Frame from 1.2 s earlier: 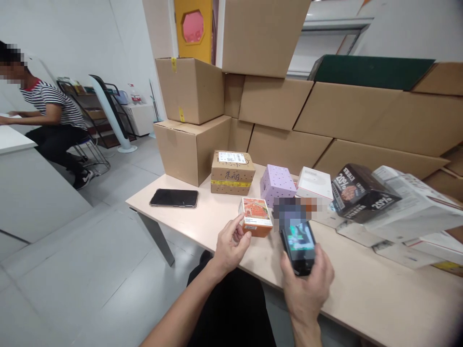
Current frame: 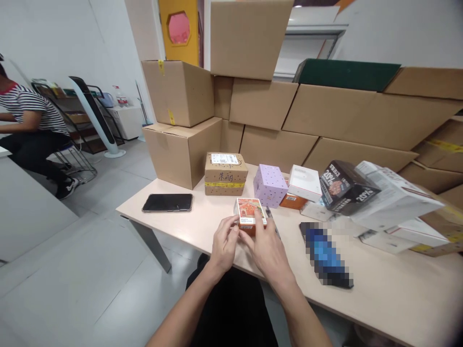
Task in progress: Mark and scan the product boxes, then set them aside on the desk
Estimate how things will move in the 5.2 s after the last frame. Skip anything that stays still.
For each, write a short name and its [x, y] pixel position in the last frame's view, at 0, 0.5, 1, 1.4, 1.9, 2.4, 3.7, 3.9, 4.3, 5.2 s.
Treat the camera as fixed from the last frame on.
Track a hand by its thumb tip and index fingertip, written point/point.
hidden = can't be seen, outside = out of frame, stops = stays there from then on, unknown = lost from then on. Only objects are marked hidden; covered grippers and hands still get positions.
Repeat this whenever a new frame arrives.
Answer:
small orange and white box: [250, 214] [258, 204] [229, 149] stops
purple patterned box: [270, 184] [270, 184] [270, 184] [267, 183] [282, 175] [251, 222] [251, 215] stops
black marker pen: [271, 217] [271, 217] [271, 217] [271, 217] [271, 217] hidden hidden hidden hidden [298, 213]
left hand: [235, 226]/[240, 217] [232, 224]/[236, 216] [234, 224]/[238, 217] [236, 225]/[239, 217] [233, 222]/[236, 215] [217, 214]/[225, 209] [225, 215]/[226, 208] [225, 217]/[226, 208] [227, 226]/[226, 210] [230, 230]/[224, 207]
right hand: [244, 228]/[256, 211] [257, 215]/[266, 195] [223, 153]/[237, 142] [260, 178]/[273, 177] [293, 181]/[299, 173] [269, 237]/[270, 212] [274, 225]/[270, 215] [273, 226]/[270, 215] [270, 231]/[273, 220] [287, 216]/[290, 221]

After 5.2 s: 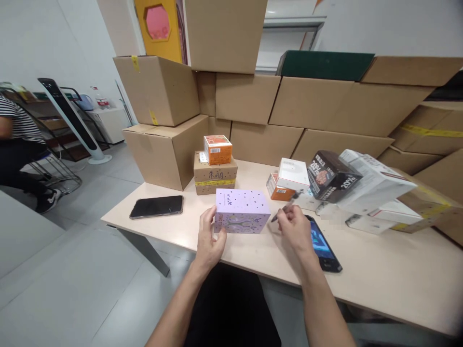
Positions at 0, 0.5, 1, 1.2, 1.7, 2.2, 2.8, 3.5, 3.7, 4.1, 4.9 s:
black handheld scanner: [322, 244] [322, 244] [322, 244] [322, 244] [322, 244] [322, 244] [322, 244] [322, 244] [312, 239] [310, 240] [253, 218]
purple patterned box: [242, 210] [243, 210] [240, 209] [239, 210] [238, 210] [239, 210] [243, 209] [243, 207] [244, 208] [245, 208] [230, 202]
black marker pen: [287, 206] [296, 198] [265, 186] [259, 190] [255, 190] [254, 191] [280, 212] [270, 229] stops
left hand: [223, 229]/[215, 206] [226, 228]/[217, 206] [227, 221]/[226, 207] [227, 221]/[226, 208] [226, 221]/[226, 207] [228, 222]/[226, 208] [229, 221]/[226, 207] [230, 221]/[227, 205] [231, 223]/[227, 205] [230, 224]/[227, 206] [236, 230]/[235, 208]
right hand: [277, 209]/[281, 214] [289, 195]/[286, 192] [245, 188]/[246, 195] [242, 192]/[243, 198] [240, 192]/[241, 199] [239, 192]/[241, 199] [273, 208]/[275, 210] [276, 220]/[278, 215] [300, 244]/[326, 231] [303, 244]/[326, 237] [246, 233]/[273, 213]

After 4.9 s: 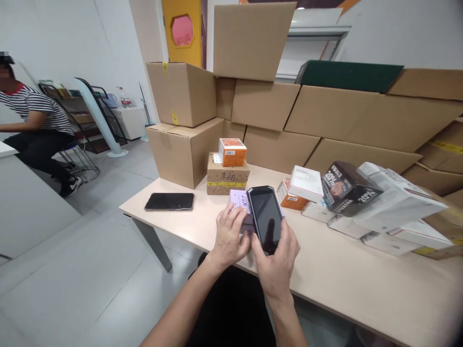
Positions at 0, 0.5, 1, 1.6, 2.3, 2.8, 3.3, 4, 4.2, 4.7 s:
black handheld scanner: [266, 220] [264, 219] [264, 220] [264, 219] [313, 236] [335, 259] stops
purple patterned box: [242, 203] [241, 204] [241, 203] [240, 204] [255, 211] [255, 210] [255, 210] [285, 169] [264, 172] [257, 177]
left hand: [245, 232]/[246, 210] [244, 234]/[248, 208] [245, 235]/[248, 207] [244, 232]/[244, 209] [243, 232]/[245, 210] [242, 232]/[245, 210] [240, 229]/[243, 209] [234, 224]/[225, 203] stops
right hand: [255, 235]/[284, 219] [254, 235]/[285, 219] [255, 236]/[285, 218] [254, 235]/[285, 217] [299, 246]/[340, 236] [326, 265]/[359, 259] [282, 230]/[290, 200] [292, 180]/[307, 171] [266, 176]/[282, 168] [269, 177]/[279, 171]

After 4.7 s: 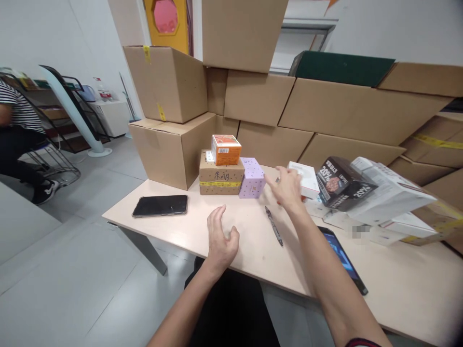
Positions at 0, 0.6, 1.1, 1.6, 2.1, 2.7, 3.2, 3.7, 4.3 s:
black marker pen: [273, 226] [273, 226] [273, 226] [273, 226] [273, 226] [273, 226] [273, 226] [273, 226] [288, 237]
flat white power bank box: [305, 178] [308, 178] [235, 204] [235, 203] [240, 202] [240, 207] [239, 204] [237, 208] [237, 209]
left hand: [231, 227]/[225, 208] [230, 226]/[226, 207] [218, 220]/[203, 201] [217, 211]/[205, 191] [216, 208]/[211, 196] [215, 207]/[212, 200] [210, 208]/[208, 206] [217, 216]/[204, 194] [217, 215]/[203, 194]
right hand: [265, 174]/[275, 168] [316, 181]/[322, 178] [266, 193]/[256, 198] [266, 194]/[259, 202] [272, 198]/[263, 195] [270, 202]/[262, 200] [267, 210]/[266, 195] [265, 213]/[263, 193] [269, 218]/[270, 207]

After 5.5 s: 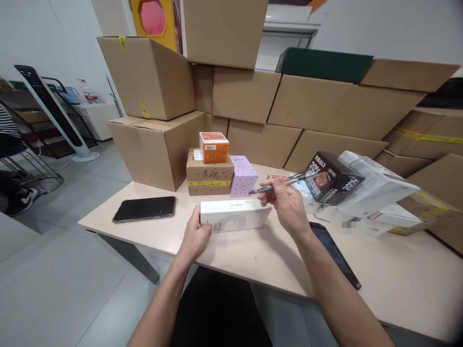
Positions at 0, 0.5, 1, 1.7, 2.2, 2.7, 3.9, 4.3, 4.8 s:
black handheld scanner: [333, 254] [333, 254] [333, 254] [333, 254] [333, 254] [326, 249] [267, 223] [261, 224] [259, 224]
black marker pen: [281, 183] [273, 188] [267, 188] [295, 186] [271, 216] [271, 224] stops
left hand: [208, 228]/[212, 209] [209, 227]/[213, 209] [210, 227]/[212, 210] [210, 226]/[212, 209] [209, 222]/[209, 205] [205, 222]/[196, 198] [244, 244]/[239, 212] stops
right hand: [273, 178]/[260, 185] [256, 192]/[257, 200] [252, 193]/[253, 200] [281, 183]/[276, 190] [267, 219]/[272, 221] [313, 246]/[339, 236] [256, 239]/[282, 223] [253, 239]/[278, 222] [252, 240]/[275, 222]

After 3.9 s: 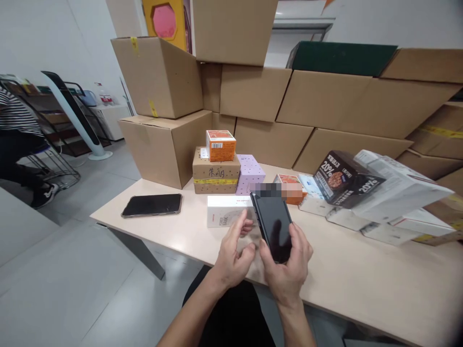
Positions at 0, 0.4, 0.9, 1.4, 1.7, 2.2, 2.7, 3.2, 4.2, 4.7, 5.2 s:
black handheld scanner: [273, 224] [267, 224] [265, 225] [264, 226] [263, 226] [301, 238] [341, 259] [335, 249] [354, 264] stops
flat white power bank box: [233, 209] [233, 209] [233, 209] [233, 209] [233, 209] [233, 209] [240, 216] [237, 196] [230, 189] stops
small orange and white box: [289, 189] [289, 189] [289, 189] [289, 189] [289, 189] [289, 189] [289, 189] [289, 189] [291, 188] [253, 220] [254, 219]
left hand: [249, 245]/[245, 212] [250, 247]/[249, 212] [248, 246]/[248, 212] [247, 246]/[247, 212] [247, 246]/[246, 212] [243, 244]/[243, 216] [237, 234]/[244, 218] [229, 201]/[243, 186] [226, 202]/[238, 182] [236, 221]/[232, 207] [257, 245]/[240, 205]
right hand: [261, 240]/[290, 225] [259, 241]/[285, 224] [258, 241]/[282, 224] [257, 240]/[282, 223] [257, 240]/[281, 223] [286, 247]/[320, 232] [334, 262]/[354, 250] [315, 232]/[323, 217] [288, 196]/[299, 178] [250, 237]/[256, 214] [268, 218]/[259, 216]

